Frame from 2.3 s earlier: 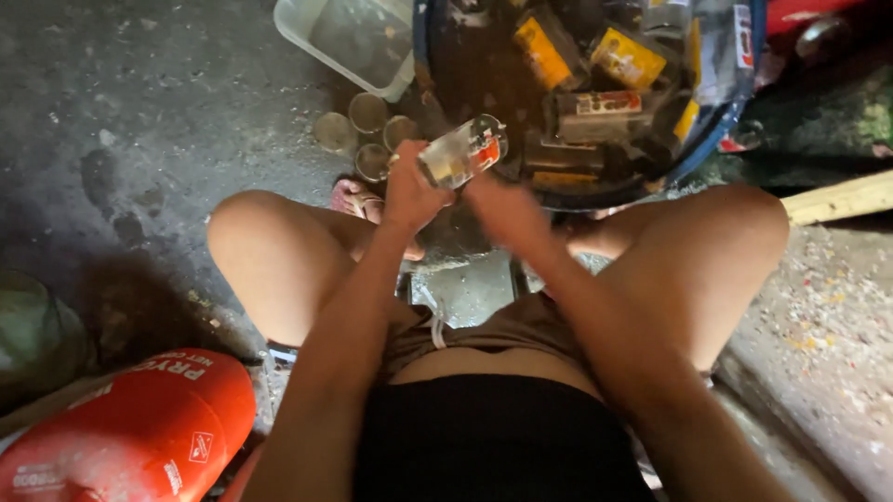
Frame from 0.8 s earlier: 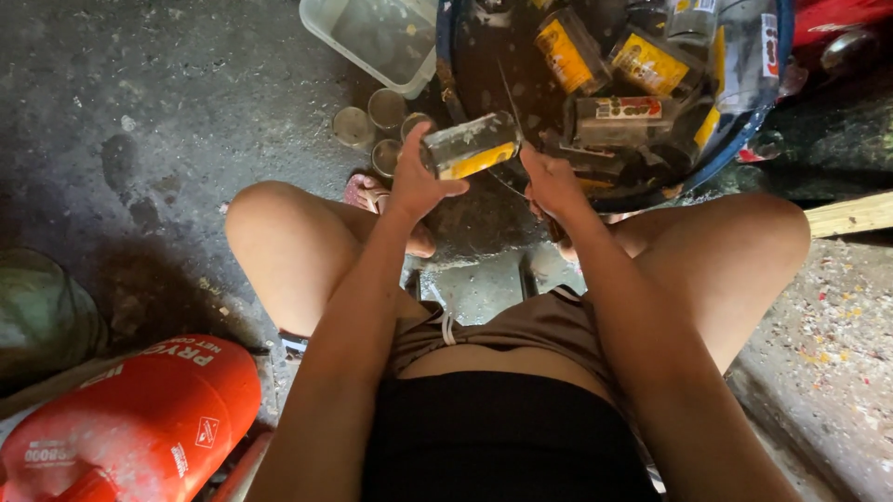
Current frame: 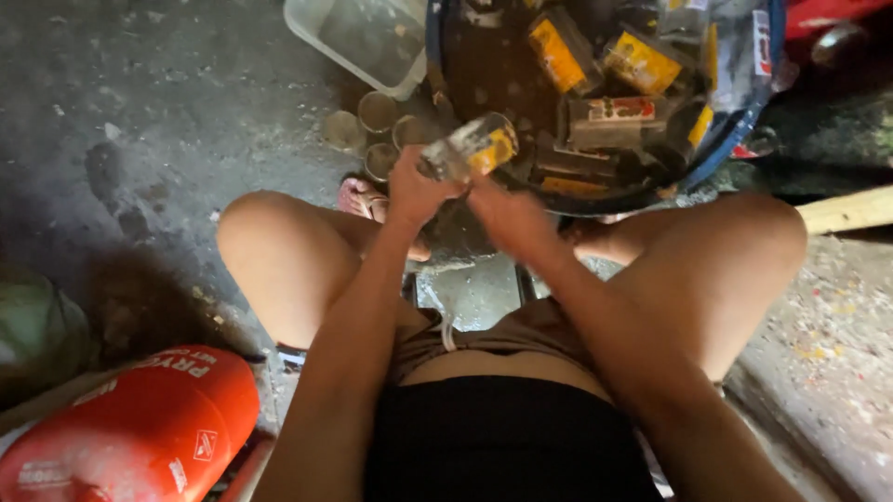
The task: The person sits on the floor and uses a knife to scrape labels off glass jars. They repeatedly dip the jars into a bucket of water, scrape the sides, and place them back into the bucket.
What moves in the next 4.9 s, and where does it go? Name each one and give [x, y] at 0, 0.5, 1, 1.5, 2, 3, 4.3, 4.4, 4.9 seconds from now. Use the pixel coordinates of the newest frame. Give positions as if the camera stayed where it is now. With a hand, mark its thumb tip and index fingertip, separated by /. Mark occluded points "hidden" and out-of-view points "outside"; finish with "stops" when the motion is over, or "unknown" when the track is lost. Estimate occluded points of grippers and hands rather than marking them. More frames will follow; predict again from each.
kitchen knife with dark handle: [467, 170] [494, 164] [522, 137] [520, 154] [508, 139] [679, 99] [721, 60] [721, 57] [692, 65]
glass jar with yellow label: [470, 149] [469, 148] [470, 149] [475, 85] [470, 82] [504, 78] [523, 87] stops
left hand: [465, 183]/[430, 154] [465, 189]/[432, 143] [463, 187]/[432, 148] [469, 109]/[460, 65] [474, 106]/[450, 47] [517, 98]/[464, 109] [551, 112]/[484, 115] [559, 107]/[492, 116] [535, 144]/[518, 143]
right hand: [500, 201]/[496, 194] [493, 188]/[494, 183] [519, 169]/[513, 154] [525, 153]/[515, 170] [516, 150]/[512, 172] [687, 41]/[669, 85] outside/[728, 59] outside/[726, 59] [707, 46]/[681, 82]

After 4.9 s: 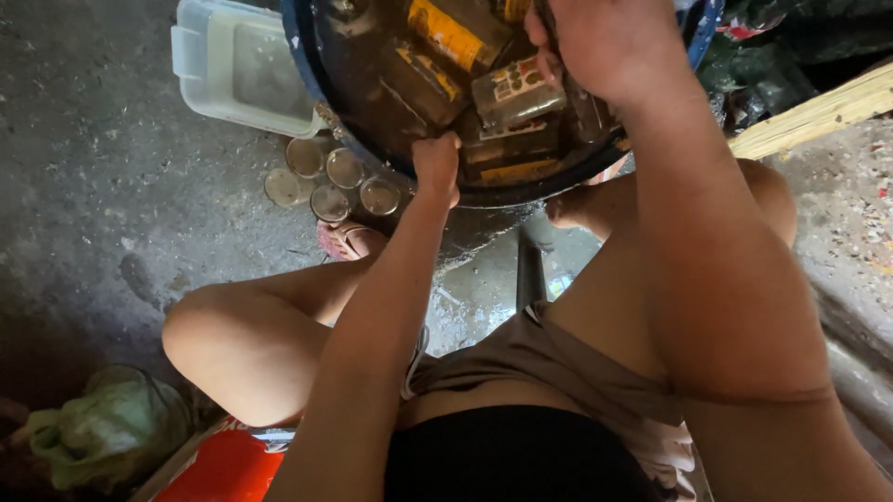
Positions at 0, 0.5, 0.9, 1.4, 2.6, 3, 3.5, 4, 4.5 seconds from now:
kitchen knife with dark handle: [547, 25] [544, 31] [538, 29] [534, 23] [429, 164] [389, 198] [406, 187] [384, 193] [426, 140]
glass jar with yellow label: [513, 153] [513, 153] [514, 152] [518, 154] [380, 176] [373, 172] [376, 181] [383, 178] [372, 183]
left hand: [457, 141]/[444, 143] [485, 147]/[483, 144] [490, 150]/[487, 139] [498, 175]/[478, 145] [360, 177]/[366, 186] [386, 202]/[341, 172] [392, 216]/[354, 192] [395, 214]/[354, 184] [388, 222]/[341, 186]
right hand: outside/[544, 49] outside/[543, 49] [543, 3]/[532, 54] outside/[535, 46] [434, 182]/[443, 180] [413, 227]/[414, 211] [433, 204]/[426, 194] [441, 208]/[439, 212] [434, 165]/[446, 165]

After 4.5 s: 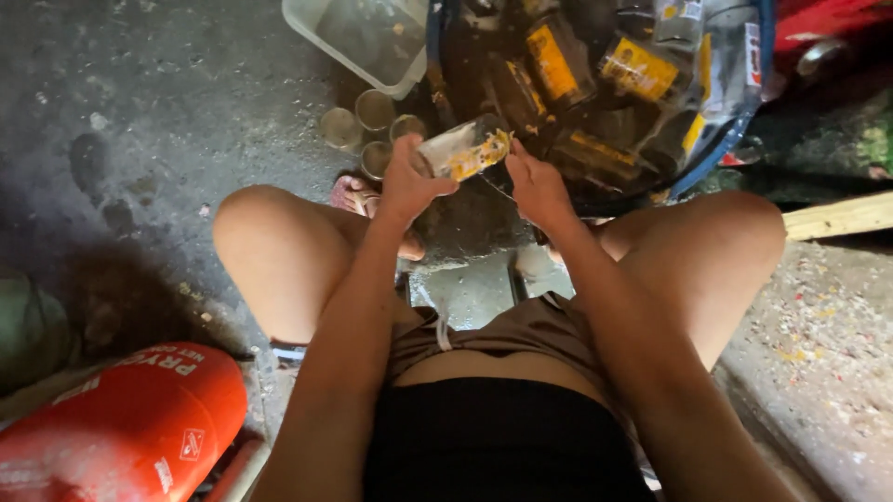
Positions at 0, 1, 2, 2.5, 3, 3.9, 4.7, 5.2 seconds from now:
kitchen knife with dark handle: [511, 137] [485, 155] [471, 163] [498, 144] [511, 140] [519, 172] [448, 165] [475, 152]
glass jar with yellow label: [465, 149] [462, 150] [465, 147] [468, 152] [469, 149] [476, 84] [456, 129] [459, 139]
left hand: [460, 190]/[423, 145] [456, 194]/[432, 143] [470, 181]/[432, 160] [463, 181]/[427, 134] [465, 182]/[431, 147] [465, 107]/[470, 56] [448, 166]/[410, 121] [445, 180]/[424, 131]
right hand: [514, 159]/[512, 166] [495, 189]/[496, 181] [489, 190]/[484, 174] [497, 178]/[499, 163] [484, 193]/[480, 182] [519, 175]/[522, 194] [475, 201]/[469, 205] [478, 192]/[480, 166]

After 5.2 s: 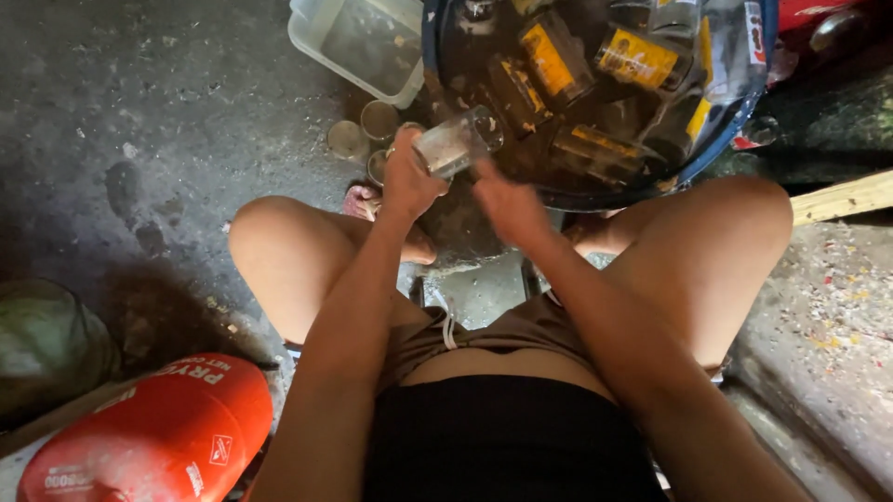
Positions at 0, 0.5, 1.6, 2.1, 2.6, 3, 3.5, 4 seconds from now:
kitchen knife with dark handle: [476, 153] [501, 144] [474, 161] [510, 144] [509, 147] [449, 167] [449, 165] [464, 162]
left hand: [447, 182]/[423, 137] [445, 183]/[423, 141] [447, 184]/[418, 161] [456, 192]/[419, 150] [445, 146]/[406, 136] [458, 172]/[417, 134] [456, 171]/[426, 139] [463, 166]/[427, 145]
right hand: [481, 193]/[482, 167] [499, 174]/[503, 154] [478, 200]/[477, 179] [500, 173]/[499, 171] [511, 161]/[510, 159] [492, 172]/[498, 157] [494, 197]/[495, 197] [498, 187]/[495, 188]

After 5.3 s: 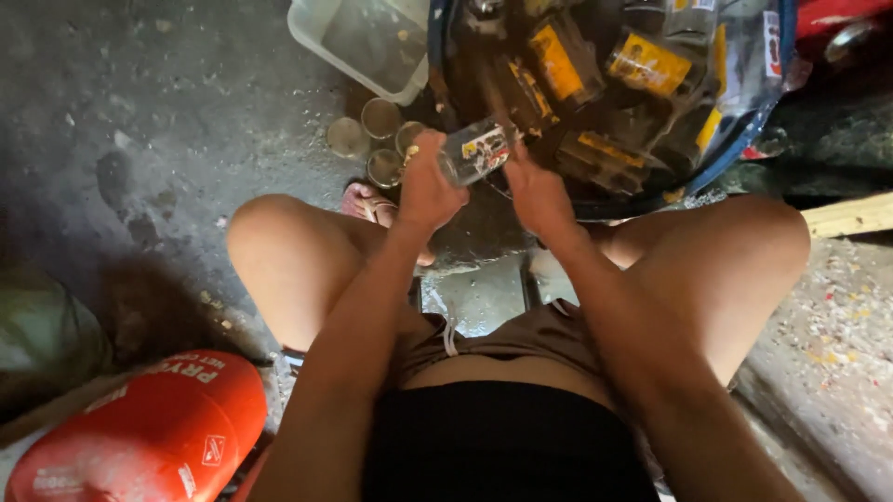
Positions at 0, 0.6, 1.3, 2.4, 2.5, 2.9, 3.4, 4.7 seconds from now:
kitchen knife with dark handle: [511, 137] [478, 153] [499, 159] [470, 158] [492, 152] [462, 165] [490, 135] [446, 172]
glass jar with yellow label: [477, 151] [475, 144] [469, 78] [471, 144] [471, 148] [476, 152] [480, 145] [472, 152]
left hand: [457, 185]/[443, 142] [452, 179]/[446, 143] [454, 96]/[470, 40] [448, 172]/[440, 141] [451, 175]/[441, 143] [450, 181]/[443, 157] [451, 175]/[453, 157] [460, 193]/[431, 158]
right hand: [497, 183]/[497, 182] [486, 184]/[485, 170] [511, 156]/[508, 184] [502, 195]/[498, 193] [497, 187]/[494, 180] [488, 188]/[485, 179] [493, 185]/[494, 173] [480, 202]/[477, 181]

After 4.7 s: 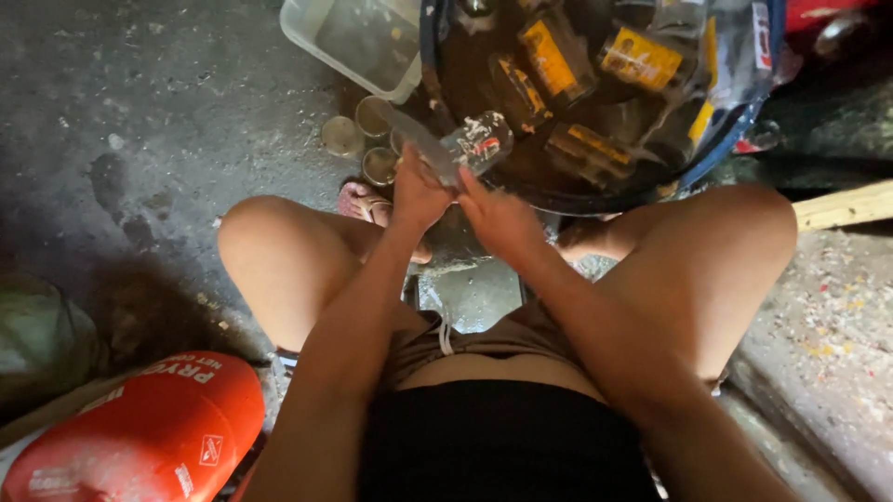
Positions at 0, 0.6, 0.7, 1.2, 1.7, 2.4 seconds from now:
kitchen knife with dark handle: [446, 167] [510, 135] [484, 154] [463, 157] [500, 176] [493, 165]
glass jar with yellow label: [472, 148] [472, 145] [469, 145] [469, 147] [465, 58] [473, 55]
left hand: [460, 188]/[432, 154] [464, 189]/[432, 152] [463, 189]/[429, 151] [463, 184]/[431, 155] [440, 85]/[451, 40] [451, 77]/[480, 18]
right hand: [481, 197]/[477, 176] [500, 189]/[500, 168] [498, 188]/[498, 168] [500, 176]/[499, 166] [508, 168]/[500, 190] [505, 163]/[493, 172]

